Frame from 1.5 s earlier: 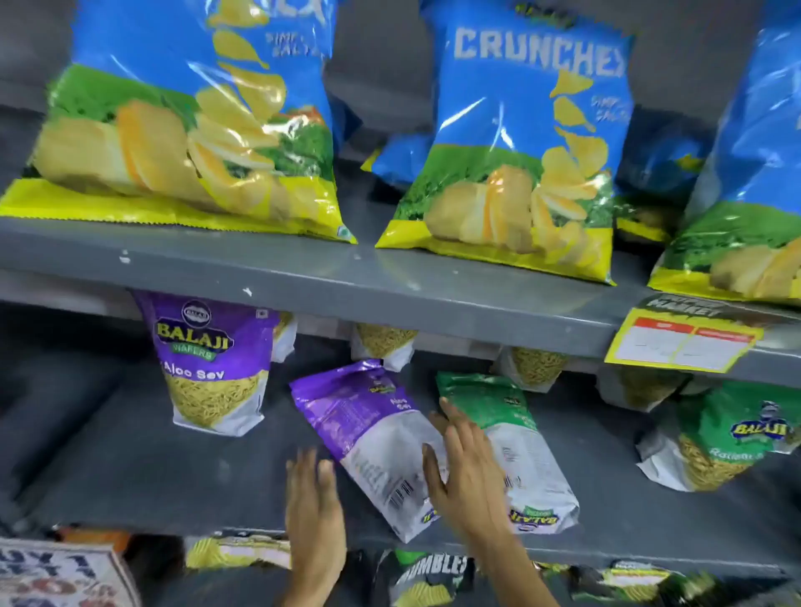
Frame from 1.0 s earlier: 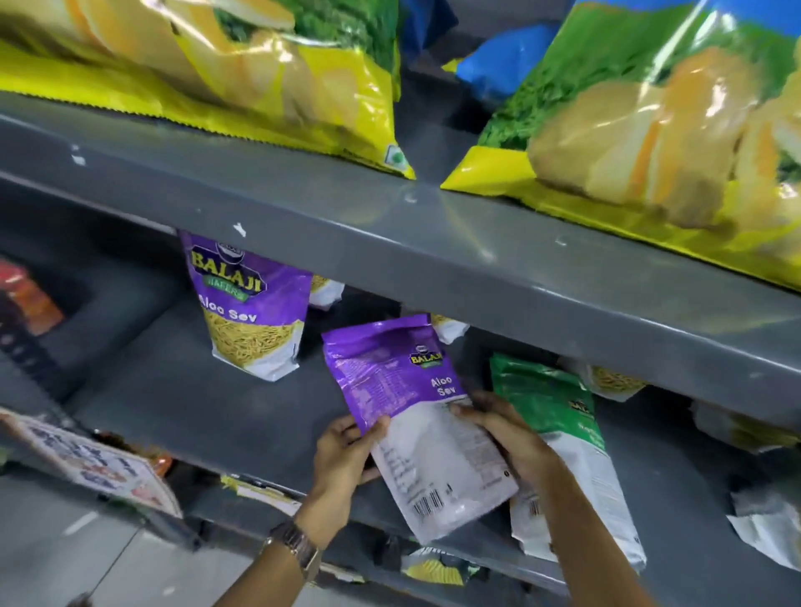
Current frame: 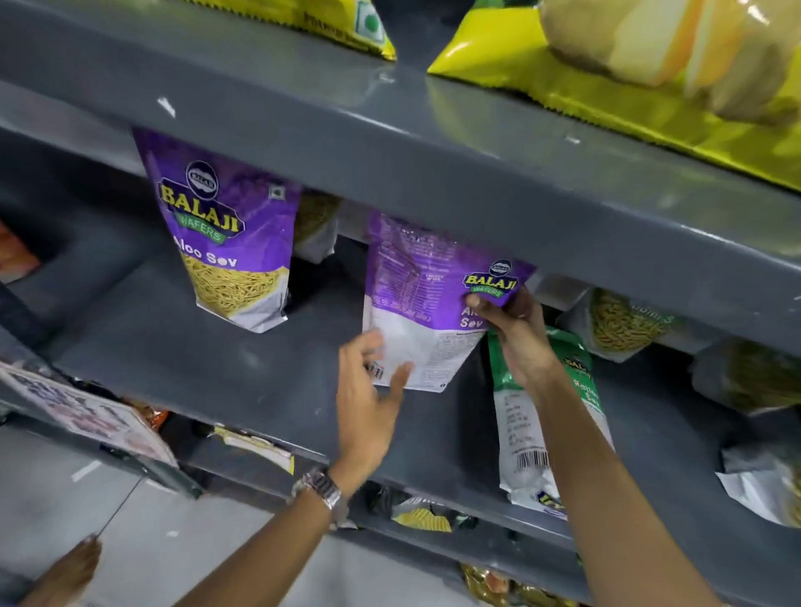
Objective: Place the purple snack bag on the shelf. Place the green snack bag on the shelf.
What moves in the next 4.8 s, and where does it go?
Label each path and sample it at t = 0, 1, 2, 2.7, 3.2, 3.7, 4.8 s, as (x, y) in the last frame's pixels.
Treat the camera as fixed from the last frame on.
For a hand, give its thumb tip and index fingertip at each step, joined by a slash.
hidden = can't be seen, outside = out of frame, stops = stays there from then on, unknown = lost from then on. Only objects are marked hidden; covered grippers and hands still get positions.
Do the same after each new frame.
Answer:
green Ratlami Sev snack bag: (538, 423) (538, 423) (538, 423) (538, 423) (567, 426) (673, 404) (760, 434)
left hand: (416, 363)/(383, 330) (397, 358)/(373, 290) (392, 347)/(372, 300) (411, 399)/(393, 378) (540, 421)/(524, 399) (610, 398)/(598, 349) (753, 523)/(654, 410)
right hand: (461, 307)/(473, 283) (456, 311)/(500, 282) (438, 326)/(471, 313) (596, 367)/(619, 369) (592, 421)/(581, 431) (672, 426)/(693, 405) (755, 428)/(792, 404)

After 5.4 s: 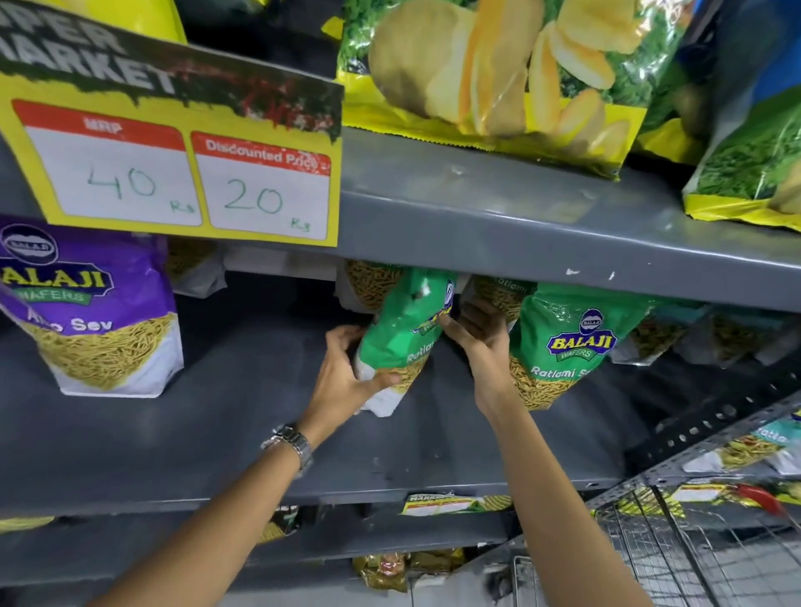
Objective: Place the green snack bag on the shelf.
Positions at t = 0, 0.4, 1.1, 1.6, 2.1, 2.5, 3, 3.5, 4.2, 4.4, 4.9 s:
green Ratlami Sev snack bag: (403, 335) (399, 326) (401, 329) (402, 328) (407, 330) (407, 330) (407, 330) (407, 330) (414, 330) (425, 352) (434, 387)
green Ratlami Sev snack bag: (569, 344) (569, 344) (569, 344) (569, 344) (564, 355) (566, 355) (618, 408) stops
left hand: (404, 380)/(360, 329) (363, 364)/(356, 325) (329, 344)/(339, 330) (327, 355)/(319, 323) (538, 390)/(495, 335) (544, 377)/(506, 354) (578, 442)/(538, 408) (483, 449)/(453, 408) (376, 356)/(358, 335) (380, 392)/(361, 368) (385, 430)/(366, 396)
right hand: (442, 324)/(463, 303) (428, 338)/(442, 305) (419, 350)/(442, 325) (432, 349)/(462, 325) (593, 366)/(601, 340) (577, 376)/(583, 351) (618, 445)/(627, 420) (545, 483)/(553, 463) (443, 358)/(438, 355) (453, 385)/(447, 382) (468, 417)/(460, 413)

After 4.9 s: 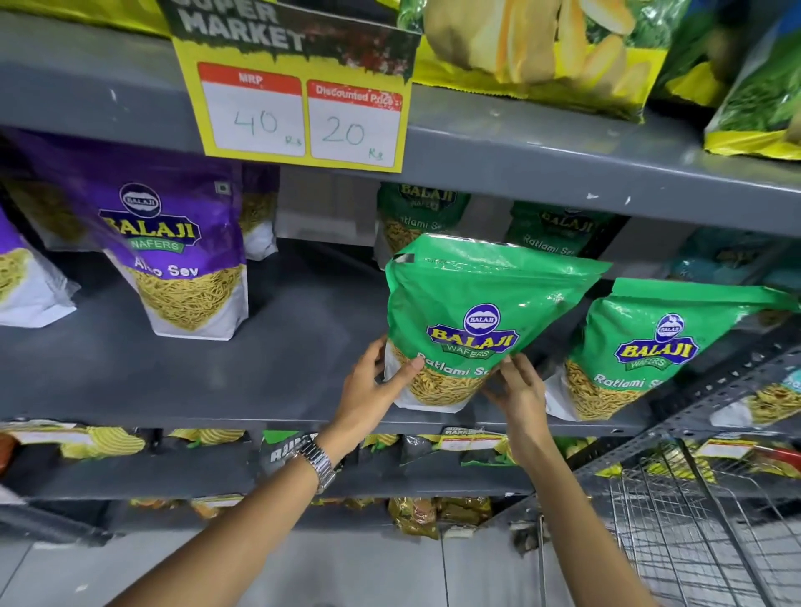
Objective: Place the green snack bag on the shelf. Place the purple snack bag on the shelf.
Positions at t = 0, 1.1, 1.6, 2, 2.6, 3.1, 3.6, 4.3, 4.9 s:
purple Aloo Sev snack bag: (163, 240) (138, 240) (123, 267) (95, 289) (85, 286) stops
green Ratlami Sev snack bag: (469, 323) (426, 335) stops
purple Aloo Sev snack bag: (25, 275) (25, 275) (25, 275) (25, 275) (25, 275) (3, 222) outside outside outside
left hand: (426, 359)/(408, 336) (124, 274)/(144, 269) (108, 331)/(114, 320) (70, 357)/(95, 339) outside outside outside outside outside
right hand: (499, 357)/(492, 352) (207, 270)/(212, 269) (213, 307)/(208, 317) (217, 329)/(201, 339) outside (7, 268)/outside outside outside outside

